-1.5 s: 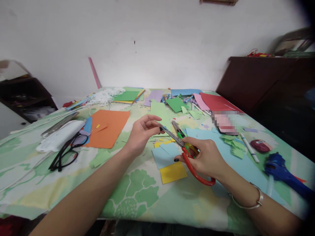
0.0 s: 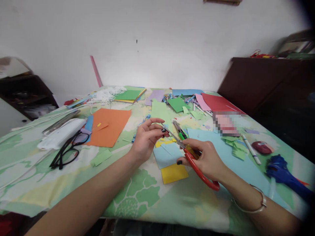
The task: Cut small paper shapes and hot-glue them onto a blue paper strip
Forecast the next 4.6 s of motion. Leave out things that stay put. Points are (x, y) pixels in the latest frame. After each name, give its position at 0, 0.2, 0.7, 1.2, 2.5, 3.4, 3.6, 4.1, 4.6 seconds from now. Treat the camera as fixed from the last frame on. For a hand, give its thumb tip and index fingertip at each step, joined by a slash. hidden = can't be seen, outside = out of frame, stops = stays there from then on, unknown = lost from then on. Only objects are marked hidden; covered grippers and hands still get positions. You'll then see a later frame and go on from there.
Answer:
red and yellow handled scissors: (189, 153) (189, 153) (189, 154) (190, 154) (190, 153) (190, 152) (190, 150) (199, 138) (196, 140)
tiny light blue paper piece: (165, 127) (165, 127) (166, 127) (166, 128) (165, 128) (163, 126) (163, 126) (167, 129) (176, 138)
left hand: (165, 132)/(163, 122) (165, 131)/(163, 122) (165, 131)/(163, 122) (165, 133)/(164, 122) (164, 130)/(162, 121) (163, 128)/(160, 121) (163, 128)/(160, 120) (168, 131)/(165, 125) (175, 140)/(173, 135)
right hand: (177, 161)/(181, 151) (177, 160)/(181, 153) (177, 161)/(182, 154) (177, 161)/(180, 152) (180, 160)/(181, 152) (179, 158)/(183, 151) (179, 158)/(184, 151) (196, 139)/(198, 135) (199, 138)/(197, 134)

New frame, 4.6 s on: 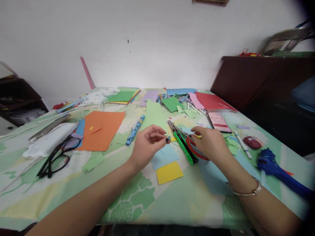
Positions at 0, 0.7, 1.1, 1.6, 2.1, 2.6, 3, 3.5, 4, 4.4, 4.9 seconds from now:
red and yellow handled scissors: (190, 139) (196, 137) stops
tiny light blue paper piece: (168, 138) (174, 146) (174, 147) (174, 147) (175, 148) (176, 151) (176, 151) (174, 147) (173, 145) stops
left hand: (168, 140)/(165, 135) (174, 147)/(169, 141) (173, 147)/(169, 141) (174, 148)/(170, 141) (174, 149)/(171, 141) (175, 151)/(173, 142) (176, 152)/(174, 142) (175, 147)/(171, 142) (176, 148)/(172, 142) (174, 145)/(170, 139) (174, 146)/(172, 143)
right hand: (192, 136)/(190, 133) (176, 148)/(176, 147) (176, 149)/(177, 148) (175, 149)/(175, 149) (176, 150)/(176, 148) (176, 153)/(177, 152) (176, 153)/(176, 153) (174, 148)/(175, 149) (174, 144)/(175, 148) stops

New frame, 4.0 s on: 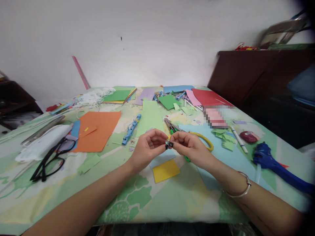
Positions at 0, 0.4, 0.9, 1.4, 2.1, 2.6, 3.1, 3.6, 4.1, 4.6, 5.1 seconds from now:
tiny light blue paper piece: (168, 143) (168, 141) (169, 142) (168, 141) (166, 139) (165, 153) (164, 167) stops
blue hot glue gun: (268, 159) (268, 159) (268, 159) (268, 159) (268, 159) (270, 162) (235, 166) (194, 170) stops
left hand: (171, 146)/(168, 140) (169, 143)/(165, 137) (170, 144)/(168, 140) (167, 143)/(167, 142) (165, 139)/(164, 140) (162, 166)/(166, 163) (157, 173)/(162, 171) stops
right hand: (169, 142)/(170, 146) (171, 141)/(173, 143) (170, 142)/(172, 144) (171, 141)/(172, 143) (267, 142)/(266, 136) (278, 173)/(274, 163) unknown

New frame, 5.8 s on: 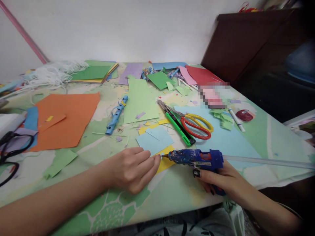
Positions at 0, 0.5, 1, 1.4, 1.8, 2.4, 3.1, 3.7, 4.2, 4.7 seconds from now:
tiny light blue paper piece: (161, 157) (161, 157) (161, 156) (161, 156) (161, 157) (162, 158) (162, 158) (161, 157) (139, 136) (97, 106)
blue hot glue gun: (198, 159) (198, 160) (198, 159) (198, 158) (198, 160) (198, 161) (199, 160) (209, 162) (290, 135) outside
left hand: (154, 166)/(160, 162) (154, 167)/(160, 161) (154, 167)/(160, 162) (154, 167)/(160, 161) (154, 167)/(160, 162) (155, 168)/(161, 163) (154, 169)/(161, 163) (153, 167)/(159, 163) (134, 136)/(137, 137) (93, 107)/(93, 106)
right hand: (195, 172)/(205, 185) (196, 173)/(206, 186) (196, 172)/(205, 185) (195, 172)/(206, 186) (196, 173)/(204, 186) (196, 174)/(205, 187) (196, 172)/(205, 186) (206, 176)/(208, 187) (283, 144)/(294, 144) (223, 126)/(217, 120)

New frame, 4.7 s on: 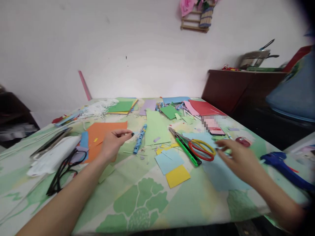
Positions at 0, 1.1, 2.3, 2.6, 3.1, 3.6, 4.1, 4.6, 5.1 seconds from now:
tiny light blue paper piece: (134, 134) (143, 143) stops
decorated blue paper strip: (140, 138) (155, 133) (147, 135) (148, 135) (148, 136) (147, 136) (146, 138) stops
left hand: (133, 134)/(131, 133) (143, 143)/(142, 143) (144, 145)/(142, 143) (144, 145)/(142, 144) (144, 145)/(142, 144) (143, 142)/(144, 139) (144, 145)/(144, 145) (142, 145)/(142, 146) (143, 147)/(143, 147)
right hand: (219, 150)/(216, 145) (153, 139)/(154, 138) (144, 149)/(148, 144) (144, 148)/(148, 144) (144, 148)/(148, 143) (144, 149)/(148, 144) (142, 151)/(148, 146) stops

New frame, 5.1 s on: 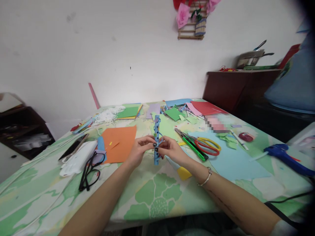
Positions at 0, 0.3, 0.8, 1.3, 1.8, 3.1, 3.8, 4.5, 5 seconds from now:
decorated blue paper strip: (157, 139) (157, 139) (157, 139) (158, 138) (158, 137) (159, 135) (158, 134) (152, 130) (147, 130)
left hand: (156, 145)/(156, 145) (156, 145)/(156, 146) (156, 145)/(155, 142) (155, 141)/(155, 141) (156, 143)/(155, 140) (157, 146)/(155, 142) (160, 145)/(157, 143) (152, 141)/(150, 141) (152, 139)/(150, 140)
right hand: (156, 150)/(158, 145) (156, 150)/(158, 146) (156, 149)/(159, 145) (156, 149)/(160, 145) (156, 149)/(160, 144) (159, 145)/(162, 142) (162, 143)/(162, 141) (197, 115)/(198, 113) (196, 115)/(198, 112)

